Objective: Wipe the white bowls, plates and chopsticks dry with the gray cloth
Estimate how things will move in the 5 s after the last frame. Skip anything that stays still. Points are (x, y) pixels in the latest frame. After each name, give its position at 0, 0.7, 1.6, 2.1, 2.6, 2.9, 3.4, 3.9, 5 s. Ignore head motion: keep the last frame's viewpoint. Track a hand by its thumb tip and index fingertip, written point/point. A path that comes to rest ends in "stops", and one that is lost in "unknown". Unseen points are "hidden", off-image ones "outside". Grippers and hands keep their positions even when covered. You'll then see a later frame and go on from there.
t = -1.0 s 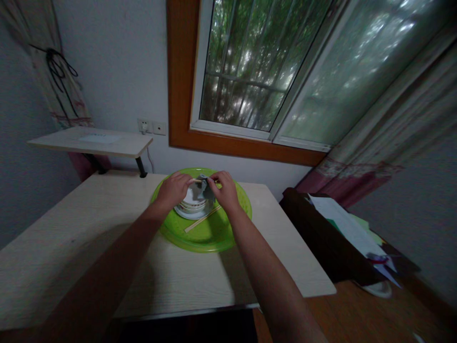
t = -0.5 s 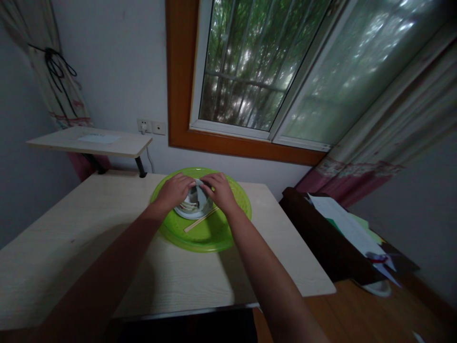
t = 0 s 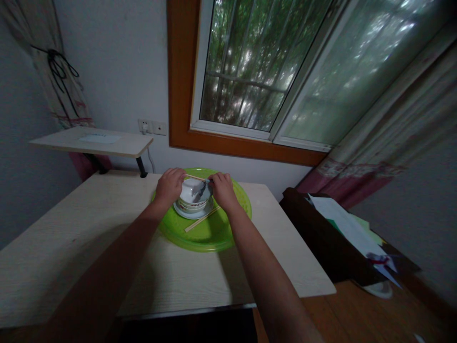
gray cloth: (202, 191) (202, 193) (214, 187) (224, 180) (206, 192) (203, 194) (210, 185) (226, 175) (217, 184)
left hand: (184, 176)/(186, 178) (191, 181)/(192, 184) (175, 170)/(178, 173) (173, 170)/(176, 173) (190, 182)/(192, 184) (188, 179)/(190, 183) (177, 172)/(180, 174) stops
right hand: (210, 183)/(208, 180) (205, 185)/(201, 179) (222, 179)/(221, 171) (237, 174)/(237, 169) (211, 179)/(211, 181) (202, 189)/(201, 185) (214, 180)/(213, 178) (235, 171)/(235, 169) (221, 180)/(220, 176)

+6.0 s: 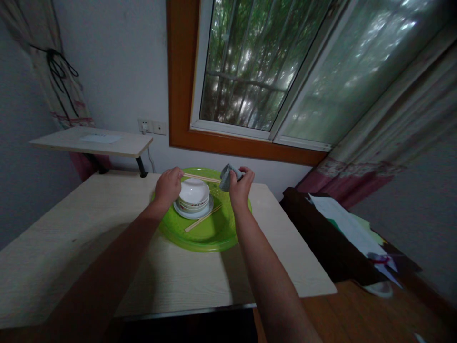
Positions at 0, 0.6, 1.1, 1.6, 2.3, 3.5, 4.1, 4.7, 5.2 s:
gray cloth: (228, 177) (199, 189) (211, 185) (232, 178) (210, 198) (216, 231) hidden hidden hidden
pair of wooden chopsticks: (200, 177) (196, 180) (198, 175) (203, 180) (195, 184) (195, 223) (199, 228) (199, 228) (206, 227)
left hand: (180, 175)/(184, 176) (191, 181)/(193, 185) (180, 173)/(183, 176) (186, 177)/(187, 182) (186, 176)/(186, 184) (182, 171)/(186, 176) (188, 176)/(188, 183) (190, 178)/(191, 184) (190, 179)/(190, 186)
right hand: (235, 172)/(240, 169) (202, 186)/(200, 184) (216, 182)/(214, 177) (241, 176)/(241, 169) (201, 189)/(199, 186) (201, 225)/(200, 224) (196, 223)/(198, 223) (196, 228)/(198, 227) (199, 229)/(200, 229)

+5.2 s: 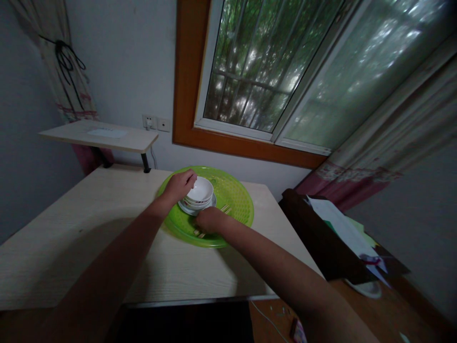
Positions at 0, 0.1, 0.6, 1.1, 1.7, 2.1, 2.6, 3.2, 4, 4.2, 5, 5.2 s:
gray cloth: hidden hidden (223, 218) (221, 217) (219, 207) (225, 193) (229, 189) (226, 184) (212, 194) (207, 198) (200, 198) (198, 202)
pair of wooden chopsticks: (211, 222) (210, 221) (204, 216) stops
pair of wooden chopsticks: (208, 220) (207, 219) (206, 207) (206, 217) (202, 204) (210, 184) (212, 172) (210, 182) stops
left hand: (195, 177)/(195, 183) (195, 176)/(194, 183) (194, 175)/(194, 181) (194, 176)/(194, 182) (194, 175)/(195, 181) (203, 185)/(203, 186) (199, 179)/(199, 182) (200, 186)/(199, 187) (199, 183)/(199, 183) (202, 186)/(206, 179) (201, 184)/(207, 177) (204, 187)/(206, 180)
right hand: (201, 225)/(201, 225) (201, 225)/(201, 224) (210, 209)/(210, 209) (209, 207)/(208, 209) (212, 192)/(210, 192) (227, 174)/(224, 177) (237, 170)/(236, 173) (225, 167)/(225, 168) (218, 185)/(219, 182) (211, 185)/(213, 183) (216, 180)/(214, 181) (214, 182)/(211, 183)

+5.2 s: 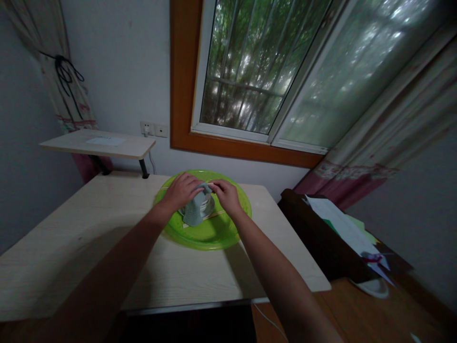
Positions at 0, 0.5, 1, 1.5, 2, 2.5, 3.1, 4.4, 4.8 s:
pair of wooden chopsticks: (204, 184) (204, 184) (214, 179) (214, 179) (193, 185) (213, 179) (215, 178) (202, 165) (186, 176)
left hand: (202, 190)/(203, 184) (201, 189)/(199, 188) (199, 186)/(196, 186) (197, 184)/(196, 184) (200, 189)/(199, 187) (198, 185)/(197, 185) (197, 185)/(196, 185) (194, 180)/(194, 178) (191, 183)/(193, 180)
right hand: (211, 185)/(208, 186) (212, 185)/(209, 186) (231, 177)/(229, 178) (233, 176)/(232, 178) (212, 187)/(212, 188) (234, 176)/(232, 178) (234, 176)/(232, 178) (218, 183)/(219, 183) (200, 198)/(200, 187)

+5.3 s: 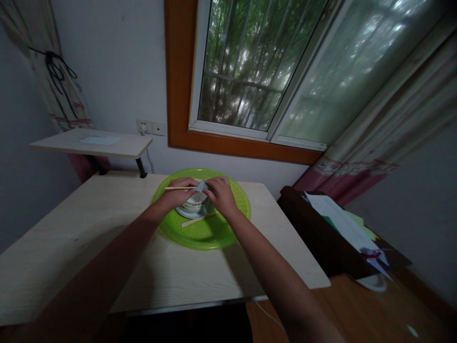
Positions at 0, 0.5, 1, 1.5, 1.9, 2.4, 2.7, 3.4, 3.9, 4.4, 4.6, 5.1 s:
gray cloth: (202, 192) (209, 186) (205, 187) (207, 185) (219, 185) (218, 191) (205, 197) (206, 198) (202, 202) (211, 199) (210, 199) (205, 202)
pair of wooden chopsticks: (186, 188) (195, 178) (198, 181) (198, 182) (195, 173) (202, 182) (204, 183) (201, 184) (199, 184) (191, 176) (193, 178) (197, 184)
left hand: (197, 190)/(199, 189) (181, 172)/(181, 169) (195, 184)/(197, 184) (193, 181)/(193, 183) (177, 171)/(178, 171) (192, 182)/(192, 183) (193, 182)/(192, 183) (195, 185)/(196, 186) (194, 183)/(195, 186) (173, 167)/(173, 169) (180, 170)/(179, 172) (195, 184)/(194, 187)
right hand: (203, 190)/(203, 184) (212, 186)/(209, 183) (207, 187)/(206, 184) (210, 186)/(208, 182) (224, 178)/(223, 177) (227, 175)/(234, 173) (208, 187)/(207, 185) (205, 189)/(204, 187) (204, 190)/(203, 188) (211, 185)/(209, 184) (210, 187)/(206, 184) (205, 189)/(202, 186)

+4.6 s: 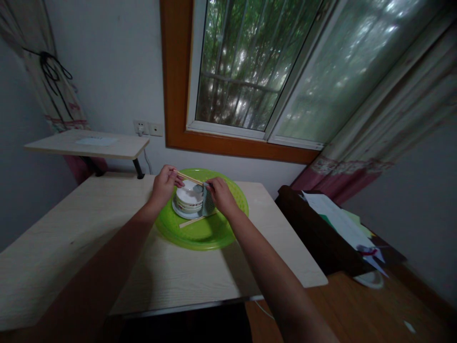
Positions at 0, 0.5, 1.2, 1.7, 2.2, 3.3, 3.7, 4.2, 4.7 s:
gray cloth: (208, 199) (202, 202) (209, 197) (219, 188) (211, 201) (206, 191) (213, 188) (226, 178) (201, 192)
pair of wooden chopsticks: (191, 178) (195, 185) (187, 175) (188, 176) (190, 180) (190, 182) (187, 178) (199, 183) (195, 185)
left hand: (178, 170)/(177, 172) (192, 185)/(192, 187) (165, 169)/(165, 171) (165, 170)/(165, 171) (181, 173)/(179, 175) (180, 174)/(175, 173) (168, 173)/(162, 170) (186, 178)/(182, 177) (192, 184)/(189, 183)
right hand: (207, 187)/(204, 185) (203, 189)/(200, 186) (215, 184)/(213, 182) (231, 177)/(232, 176) (203, 189)/(203, 189) (206, 190)/(204, 187) (214, 185)/(212, 183) (228, 176)/(228, 174) (202, 191)/(199, 187)

